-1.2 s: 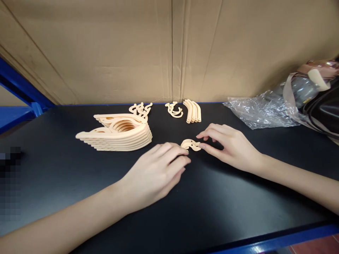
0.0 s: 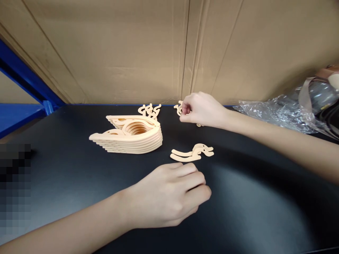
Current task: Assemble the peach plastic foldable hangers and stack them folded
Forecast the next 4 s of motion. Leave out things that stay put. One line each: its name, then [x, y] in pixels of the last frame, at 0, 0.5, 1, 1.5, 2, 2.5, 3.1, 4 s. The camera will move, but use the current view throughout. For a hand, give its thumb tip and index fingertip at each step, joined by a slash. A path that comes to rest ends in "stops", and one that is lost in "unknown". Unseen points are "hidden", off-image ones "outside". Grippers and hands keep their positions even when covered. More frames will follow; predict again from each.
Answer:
peach notched hanger end piece: [192, 151] [192, 151] [192, 151] [192, 151] [192, 151] [192, 151] [192, 151] [198, 147]
peach notched hanger end piece: [193, 157] [193, 157] [193, 157] [193, 157] [193, 157] [193, 157] [193, 157] [200, 152]
peach hanger hook: [181, 111] [230, 163] [227, 166] [227, 166] [227, 166] [227, 166] [227, 166] [230, 165]
peach curved hanger arm: [199, 113] [199, 113] [199, 113] [199, 114] [195, 114] [187, 136] [188, 138] [194, 138]
peach curved hanger arm: [202, 113] [202, 113] [202, 113] [202, 114] [197, 111] [186, 132] [187, 134] [191, 134]
left hand: [202, 196]/[207, 196] [202, 188]/[208, 191] [202, 187]/[208, 191] [202, 188]/[207, 190] [202, 189]/[207, 191] [202, 189]/[206, 191] [202, 188]/[207, 192] [196, 170]/[206, 161]
right hand: [185, 117]/[188, 119] [237, 164]/[242, 171] [218, 131]/[228, 132] [197, 112]/[202, 107] [198, 119]/[195, 107] [192, 137]/[191, 130] [187, 139]/[192, 135] [232, 154]/[220, 157]

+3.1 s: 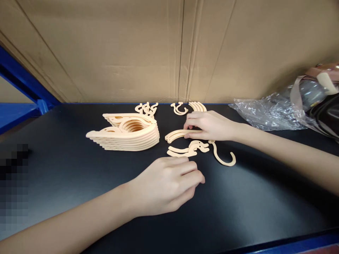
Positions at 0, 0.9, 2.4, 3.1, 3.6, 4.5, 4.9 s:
peach notched hanger end piece: [188, 148] [194, 143] [204, 174] stops
peach notched hanger end piece: [189, 153] [196, 148] [205, 185] stops
peach hanger hook: [220, 160] [224, 159] [224, 134] [224, 136] [224, 137] [222, 136] [203, 137]
peach curved hanger arm: [184, 135] [190, 135] [190, 135] [192, 139] [205, 152] [166, 176] [162, 170]
left hand: [197, 181]/[202, 185] [191, 165]/[201, 156] [182, 152]/[182, 143] [180, 153]/[181, 140] [179, 151]/[187, 136] [187, 141]/[190, 140] [190, 162]/[181, 175]
right hand: [184, 136]/[188, 133] [226, 150]/[215, 153] [219, 138]/[213, 139] [218, 138]/[211, 139] [217, 139]/[210, 138] [216, 140]/[208, 135] [202, 142]/[194, 141]

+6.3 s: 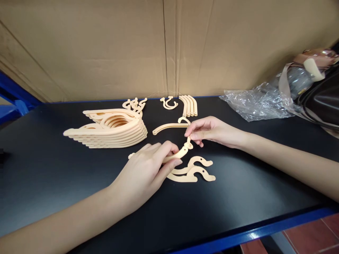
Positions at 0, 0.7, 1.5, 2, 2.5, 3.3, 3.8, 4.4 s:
peach curved hanger arm: [160, 158] [158, 153] [158, 152] [157, 152] [156, 152] [154, 150] [158, 154] [158, 154]
left hand: [177, 158]/[175, 158] [176, 155]/[176, 156] [177, 155]/[177, 155] [176, 156]/[177, 154] [176, 155]/[177, 152] [174, 151]/[169, 154] [176, 157]/[167, 161] [179, 157]/[170, 161]

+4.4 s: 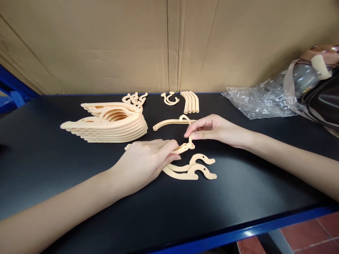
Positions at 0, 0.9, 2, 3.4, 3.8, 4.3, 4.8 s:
peach hanger hook: [190, 125] [192, 126] [193, 124] [174, 125] [172, 127] [170, 127] [172, 130]
peach curved hanger arm: [158, 150] [157, 151] [153, 153] [149, 168] [140, 175] [141, 171] [138, 170]
peach curved hanger arm: [173, 121] [173, 121] [173, 121] [186, 130] [190, 119] [188, 132] [189, 140]
left hand: [180, 153]/[170, 157] [181, 155]/[169, 158] [177, 151]/[164, 159] [181, 151]/[171, 162] [175, 147]/[181, 150] [169, 139]/[178, 143] [170, 142]/[186, 150]
right hand: [190, 138]/[185, 138] [190, 139]/[187, 141] [186, 136]/[185, 140] [199, 126]/[190, 128] [193, 123]/[191, 122] [193, 137]/[187, 136] [186, 144]/[187, 139]

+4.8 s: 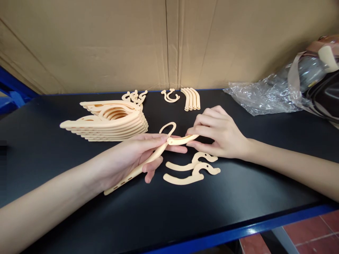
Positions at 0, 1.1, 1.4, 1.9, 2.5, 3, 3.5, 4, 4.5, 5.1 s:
peach hanger hook: [173, 127] [172, 124] [171, 121] [171, 120] [171, 114] [170, 114] [177, 120] [178, 122] [178, 122] [185, 113]
peach curved hanger arm: [139, 169] [140, 172] [140, 171] [141, 174] [141, 170] [142, 168] [147, 167] [149, 167] [153, 168] [182, 153]
peach curved hanger arm: [191, 138] [191, 136] [192, 138] [193, 143] [194, 144] [193, 142] [196, 137] [195, 130] [185, 124] [189, 110]
left hand: [171, 140]/[187, 148] [173, 140]/[185, 140] [173, 139]/[180, 141] [174, 142]/[178, 144] [174, 139]/[181, 131] [173, 139]/[179, 129] [175, 144]/[184, 138] [179, 146]/[184, 146] [182, 150]/[185, 155] [185, 154]/[187, 150]
right hand: [188, 142]/[189, 136] [189, 138]/[192, 135] [188, 141]/[194, 137] [188, 148]/[196, 140] [188, 147]/[198, 141] [186, 146]/[199, 142] [186, 147]/[194, 136] [188, 141]/[189, 132] [187, 150]/[178, 134] [192, 127]/[195, 126]

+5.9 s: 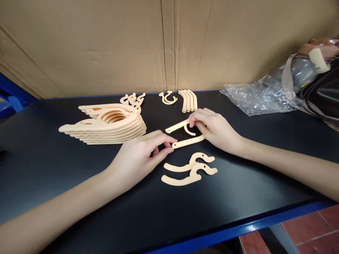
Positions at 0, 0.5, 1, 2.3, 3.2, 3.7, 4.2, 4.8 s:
peach notched hanger end piece: [192, 176] [192, 176] [192, 176] [189, 185] [177, 157] [175, 156] [174, 147] [165, 143]
left hand: [173, 149]/[175, 147] [175, 157]/[179, 155] [181, 171]/[180, 171] [182, 191]/[177, 194] [173, 157]/[167, 159] [170, 157]/[176, 156] [161, 148]/[166, 151] [166, 146]/[166, 142]
right hand: [201, 123]/[194, 130] [204, 126]/[195, 129] [203, 125]/[195, 128] [196, 126]/[191, 132] [195, 128]/[189, 134] [194, 129]/[189, 135] [189, 146]/[185, 144] [185, 139]/[183, 139]

